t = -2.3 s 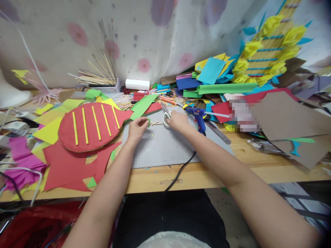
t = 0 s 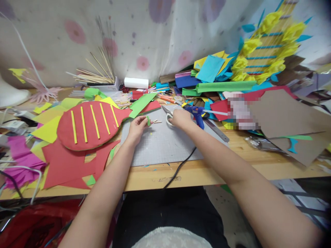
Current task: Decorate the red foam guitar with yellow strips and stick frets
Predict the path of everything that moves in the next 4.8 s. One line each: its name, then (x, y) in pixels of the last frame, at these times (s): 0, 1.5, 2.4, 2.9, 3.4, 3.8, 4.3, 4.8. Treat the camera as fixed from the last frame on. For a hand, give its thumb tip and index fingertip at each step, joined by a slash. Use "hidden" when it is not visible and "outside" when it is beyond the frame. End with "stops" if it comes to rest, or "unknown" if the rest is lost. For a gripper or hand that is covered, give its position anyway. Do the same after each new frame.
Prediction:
white-handled scissors: (169, 116) (162, 124) (164, 124) (165, 123) (164, 123) (169, 117) (170, 120) (170, 120)
small green foam piece: (148, 121) (147, 121) (147, 121) (150, 123) (149, 122) (146, 121) (145, 120) (142, 115)
left hand: (149, 118)/(147, 118) (149, 120)/(149, 119) (149, 120)/(152, 123) (150, 121)/(152, 123) (151, 121)/(151, 123) (147, 116)/(148, 119) (146, 116)/(146, 118) (142, 113)/(140, 114)
right hand: (168, 118)/(174, 115) (160, 134)/(167, 126) (162, 130)/(167, 125) (163, 130)/(170, 127) (163, 125)/(170, 124) (168, 120)/(174, 115) (189, 123)/(198, 128) (192, 112)/(193, 113)

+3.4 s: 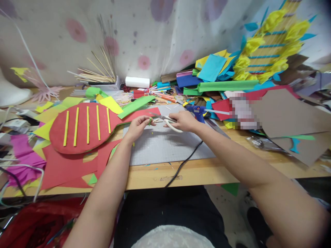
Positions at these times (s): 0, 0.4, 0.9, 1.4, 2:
white-handled scissors: (167, 121) (170, 115) (173, 119) stops
small green foam piece: (151, 121) (147, 120) (147, 119) (143, 114) (153, 121)
blue hot glue gun: (197, 111) (197, 111) (197, 111) (199, 108) (175, 121)
left hand: (152, 120)/(153, 122) (148, 115)/(149, 118) (147, 115)/(147, 117) (143, 112)/(141, 113) (154, 118)/(151, 118)
right hand: (164, 124)/(171, 123) (169, 119)/(175, 114) (191, 122)/(199, 127) (194, 111)/(194, 112) (172, 125)/(172, 127)

